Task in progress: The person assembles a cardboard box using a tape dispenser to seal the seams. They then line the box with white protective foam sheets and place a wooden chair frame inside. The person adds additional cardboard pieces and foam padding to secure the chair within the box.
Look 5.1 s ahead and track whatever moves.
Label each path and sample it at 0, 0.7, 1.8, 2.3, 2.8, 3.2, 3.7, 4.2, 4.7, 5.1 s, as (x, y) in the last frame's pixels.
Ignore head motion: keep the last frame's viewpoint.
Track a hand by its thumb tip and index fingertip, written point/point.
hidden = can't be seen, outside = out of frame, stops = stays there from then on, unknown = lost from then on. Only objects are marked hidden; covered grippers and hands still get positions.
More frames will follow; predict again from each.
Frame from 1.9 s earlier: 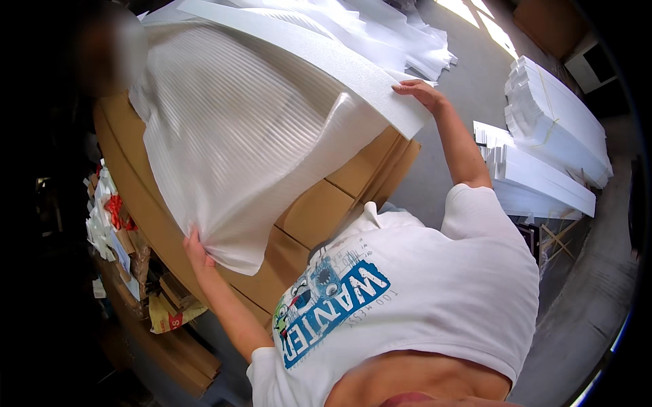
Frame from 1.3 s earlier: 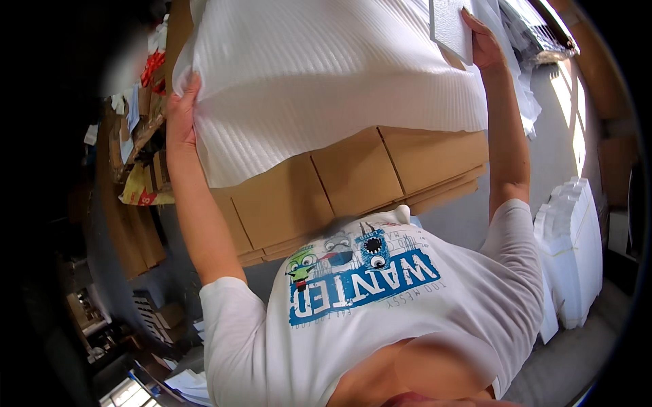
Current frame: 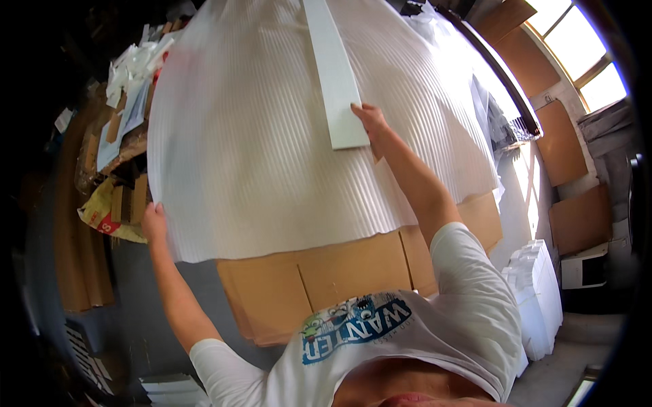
large white ribbed foam sheet: (295, 112) (304, 145) (309, 147) (289, 111) (317, 149) (345, 117) stops
long white foam strip: (334, 66) (321, 92) (340, 104) (326, 72) (333, 109) (305, 63) (306, 55) (308, 74) (302, 62) (317, 62)
left hand: (157, 207)/(152, 207) (264, 218)/(262, 204) (258, 225)/(254, 214) (187, 226)/(190, 237) (270, 212)/(268, 203) (270, 216)/(269, 207) (274, 214)/(272, 205) (274, 214)/(272, 205) (271, 217)/(269, 209) (265, 209)/(263, 201)
right hand: (348, 105)/(344, 107) (336, 91)/(332, 91) (359, 115)/(360, 104) (361, 116)/(362, 105) (346, 111)/(352, 97) (326, 107)/(331, 96) (325, 100)/(329, 90) (325, 99)/(327, 93) (319, 101)/(324, 97) (384, 171)/(385, 162)

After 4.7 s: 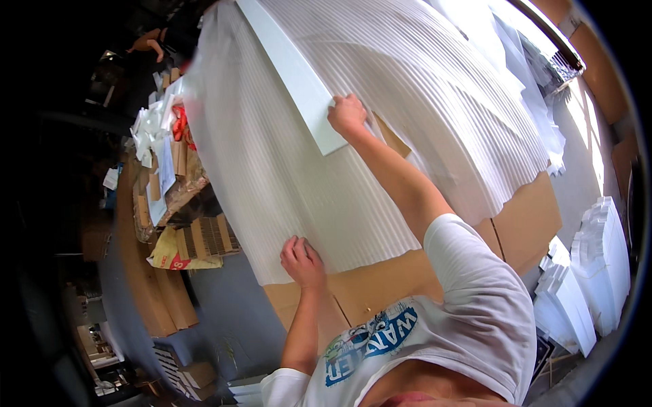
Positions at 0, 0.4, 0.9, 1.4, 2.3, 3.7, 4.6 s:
dark red wooden rail: hidden hidden outside outside outside outside (454, 405)
left hand: (307, 245)/(304, 238) (302, 236)/(298, 230) (391, 225)/(391, 210) (511, 361)/(520, 358) (533, 350)/(533, 351) (425, 397)/(437, 390) (358, 372)/(342, 363)
right hand: (332, 108)/(338, 101) (407, 192)/(405, 182) (442, 391)/(442, 387) (411, 401)/(408, 400) (442, 399)/(436, 395) outside outside/(475, 403)

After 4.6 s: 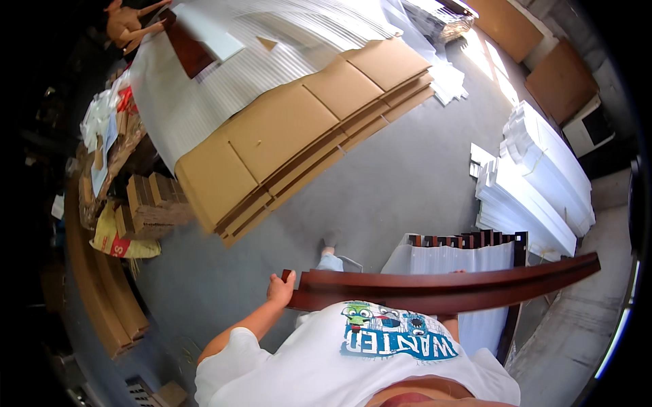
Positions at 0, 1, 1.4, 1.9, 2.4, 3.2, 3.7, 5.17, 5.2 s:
dark red wooden rail: (438, 292) (262, 69) (193, 60) (184, 64) (211, 24) (217, 39) (221, 44) (204, 29) (204, 29)
left hand: (296, 275)/(277, 276) (262, 308)/(267, 311) (253, 282)/(261, 282) (199, 165)/(213, 168) (220, 47)/(221, 51) (221, 49)/(225, 52) (190, 70)/(191, 75) (218, 337)/(217, 340) (210, 330)/(210, 333)
right hand: (468, 284)/(462, 273) (242, 109)/(240, 115) (189, 96)/(190, 104) (203, 69)/(193, 84) (243, 54)/(238, 41) (247, 56)/(241, 43) (242, 58)/(242, 38) (181, 169)/(166, 162) (181, 165)/(168, 157)

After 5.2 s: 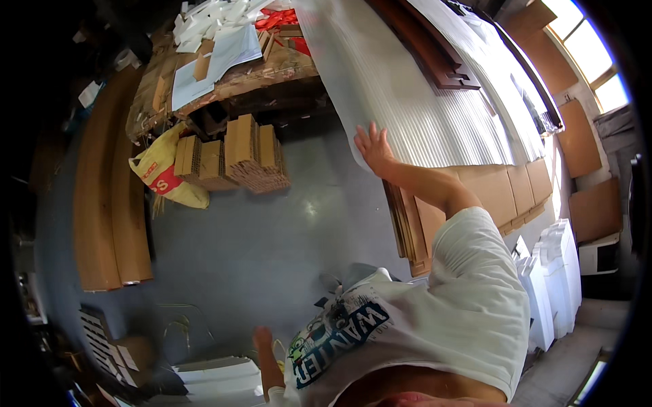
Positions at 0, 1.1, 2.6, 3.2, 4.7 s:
honeycomb cardboard block: hidden (266, 147) (496, 234) (497, 127) (474, 105)
honeycomb cardboard block: hidden (241, 149) (471, 217) (452, 180) (476, 140)
left hand: (272, 327)/(268, 329) (239, 157)/(235, 166) (476, 244)/(464, 227) (464, 195)/(464, 187) (410, 148)/(382, 152)
right hand: (373, 158)/(360, 137) (252, 145)/(266, 151) (502, 252)/(495, 232) (504, 147)/(503, 118) (485, 153)/(485, 118)

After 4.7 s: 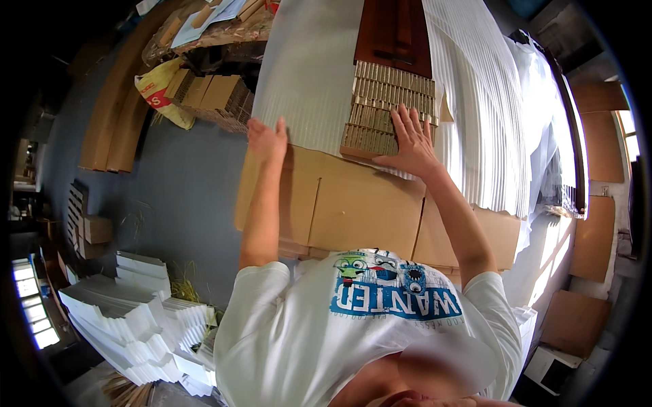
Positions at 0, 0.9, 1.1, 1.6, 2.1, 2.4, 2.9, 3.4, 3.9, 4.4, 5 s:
large white ribbed foam sheet: (433, 71) (431, 71) (444, 71) (454, 59) (448, 56) (452, 65) (448, 93) (453, 91) (441, 49) (462, 39) (462, 39)
left hand: (288, 120)/(259, 118) (235, 109)/(235, 103) (243, 92)/(242, 85) (263, 66)/(256, 55) (276, 63)/(266, 48) (357, 68)/(343, 40) (451, 164)/(449, 140) (417, 149)/(412, 144) (415, 140)/(408, 141) (558, 198)/(561, 194) (538, 243)/(534, 240)
right hand: (382, 153)/(402, 109) (428, 98)/(436, 96) (423, 98)/(437, 94) (382, 162)/(380, 144) (385, 160)/(385, 154) (383, 158)/(385, 153) (374, 171)/(383, 149) (454, 280)/(459, 274) (515, 305)/(516, 302) (528, 327)/(526, 327) (563, 286)/(561, 286)

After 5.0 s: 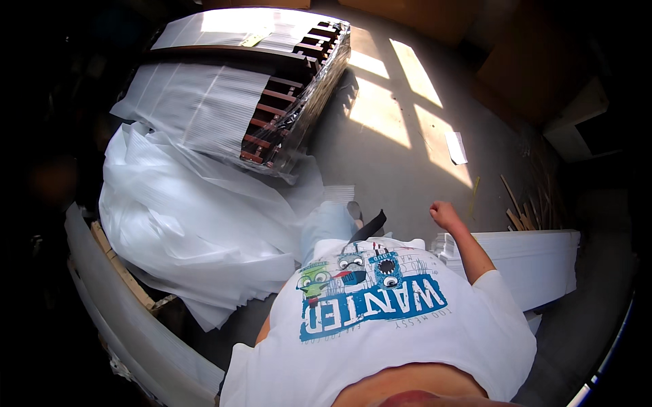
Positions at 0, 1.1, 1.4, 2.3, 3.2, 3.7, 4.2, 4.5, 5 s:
dark red wooden rail: (229, 56) (293, 82) (302, 80) (300, 70) (209, 94) (199, 120) (192, 140) (213, 153) (246, 194)
left hand: (302, 283)/(300, 281) (321, 220)/(319, 224) (307, 152)/(309, 157) (317, 155)/(318, 159) (180, 84)/(193, 77) (223, 82)/(238, 78) (170, 130)/(183, 112) (189, 113)/(192, 111) (212, 106)/(210, 110)
right hand: (430, 210)/(430, 210) (315, 80)/(316, 81) (318, 82)/(321, 81) (330, 79)/(332, 76) (353, 55)/(355, 62) (271, 52)/(280, 64) (264, 52)/(271, 75) (308, 33)/(314, 52) (284, 36)/(305, 46)

